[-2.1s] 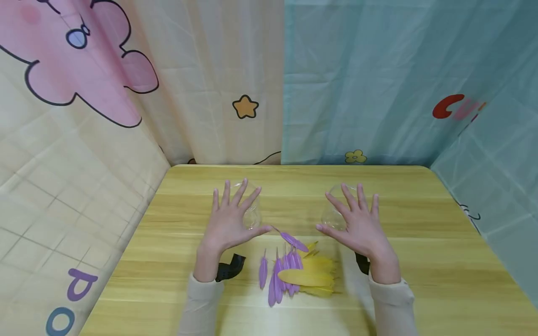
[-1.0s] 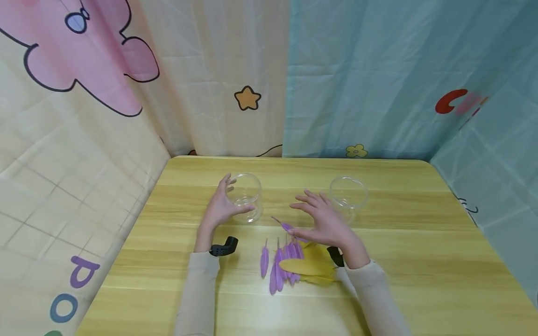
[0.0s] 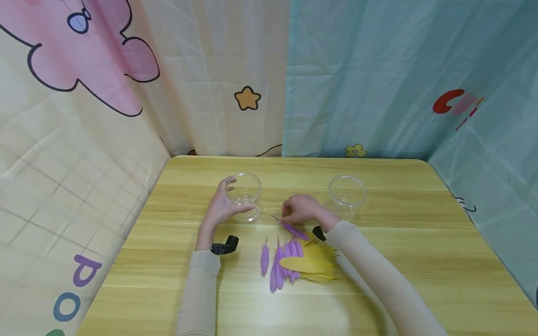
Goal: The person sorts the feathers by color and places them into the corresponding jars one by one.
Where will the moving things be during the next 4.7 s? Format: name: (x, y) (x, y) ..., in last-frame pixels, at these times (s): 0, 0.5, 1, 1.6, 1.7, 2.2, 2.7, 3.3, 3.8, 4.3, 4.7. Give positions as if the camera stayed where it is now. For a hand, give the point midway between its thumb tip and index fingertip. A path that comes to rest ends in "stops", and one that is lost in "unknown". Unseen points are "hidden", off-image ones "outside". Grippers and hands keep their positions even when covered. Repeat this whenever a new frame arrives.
purple feather: (294, 231) (294, 231) (291, 229) (288, 214) (285, 207) (261, 174) (251, 187) (248, 203) stops
right hand: (281, 221) (280, 224) (282, 225) (277, 202) (276, 194) (261, 157) (251, 172) (280, 196) (298, 230) (298, 236) (296, 235)

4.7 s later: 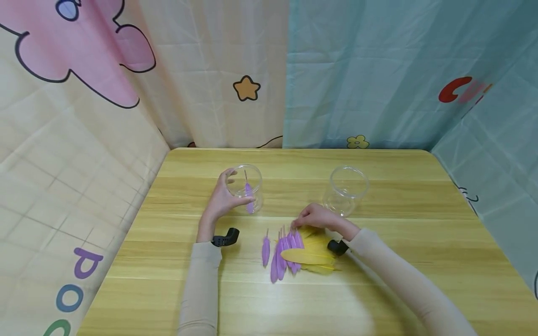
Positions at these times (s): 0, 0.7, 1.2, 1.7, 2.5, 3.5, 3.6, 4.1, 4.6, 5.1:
purple feather: (298, 242) (294, 219) (271, 184) (253, 168) hidden hidden hidden hidden hidden hidden
purple feather: hidden hidden hidden hidden hidden (293, 243) (293, 243) (293, 242) (297, 238) (302, 230)
right hand: (297, 228) (298, 200) (279, 167) (264, 155) (273, 181) (295, 226) (293, 227) (292, 231) (298, 222) (303, 214)

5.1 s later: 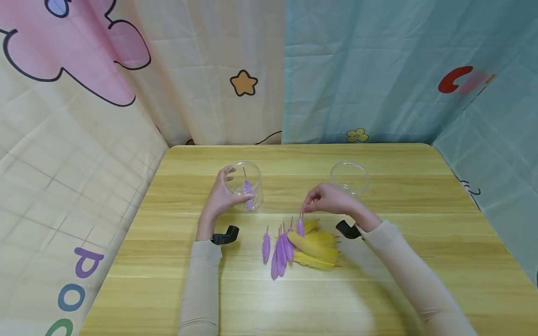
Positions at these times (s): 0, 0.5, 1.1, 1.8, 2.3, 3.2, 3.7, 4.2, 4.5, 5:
purple feather: (301, 228) (307, 215) (275, 170) (248, 189) hidden hidden hidden hidden hidden hidden
purple feather: hidden (292, 227) (292, 227) (292, 227) (292, 227) (292, 227) (291, 228) (289, 214) (282, 190) (262, 166)
right hand: (302, 212) (311, 195) (291, 154) (260, 166) (282, 193) (290, 215) (290, 215) (284, 199) (280, 175) (268, 151)

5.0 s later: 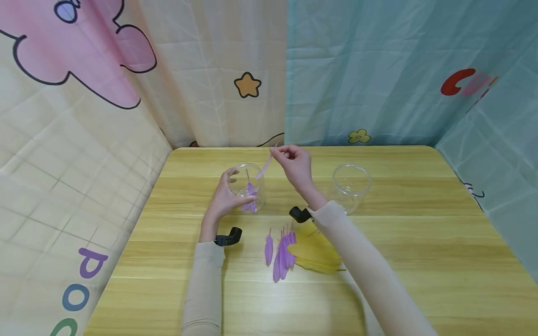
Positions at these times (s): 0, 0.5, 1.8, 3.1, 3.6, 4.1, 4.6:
purple feather: (264, 167) (252, 176) hidden hidden hidden hidden hidden
purple feather: (288, 249) (288, 249) (288, 249) (286, 247) (283, 220) (270, 195) (256, 172)
right hand: (271, 152) (257, 161) (290, 218) (287, 223) (287, 196) (282, 173) (272, 155)

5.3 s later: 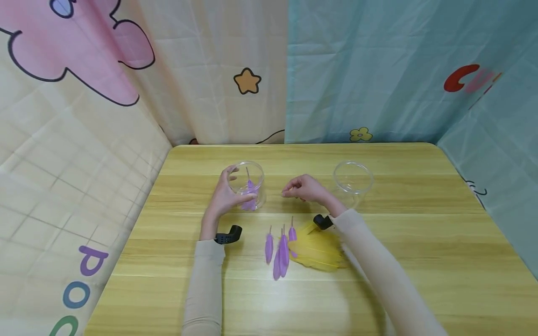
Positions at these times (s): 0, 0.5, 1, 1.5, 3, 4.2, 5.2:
purple feather: (293, 237) (293, 237) (293, 236) (293, 237) (296, 235) (258, 166) hidden
right hand: (281, 195) (296, 219) (290, 221) (286, 224) (287, 225) (269, 148) (287, 215)

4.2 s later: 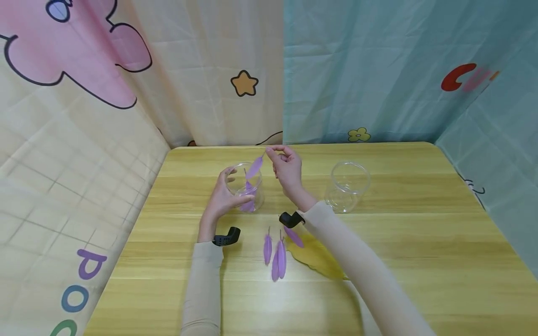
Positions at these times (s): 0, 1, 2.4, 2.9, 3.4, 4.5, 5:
purple feather: (294, 237) (294, 237) (291, 237) (292, 234) (284, 214) (257, 189) hidden
right hand: (265, 149) (285, 216) (282, 228) (279, 227) (276, 198) (255, 164) (266, 201)

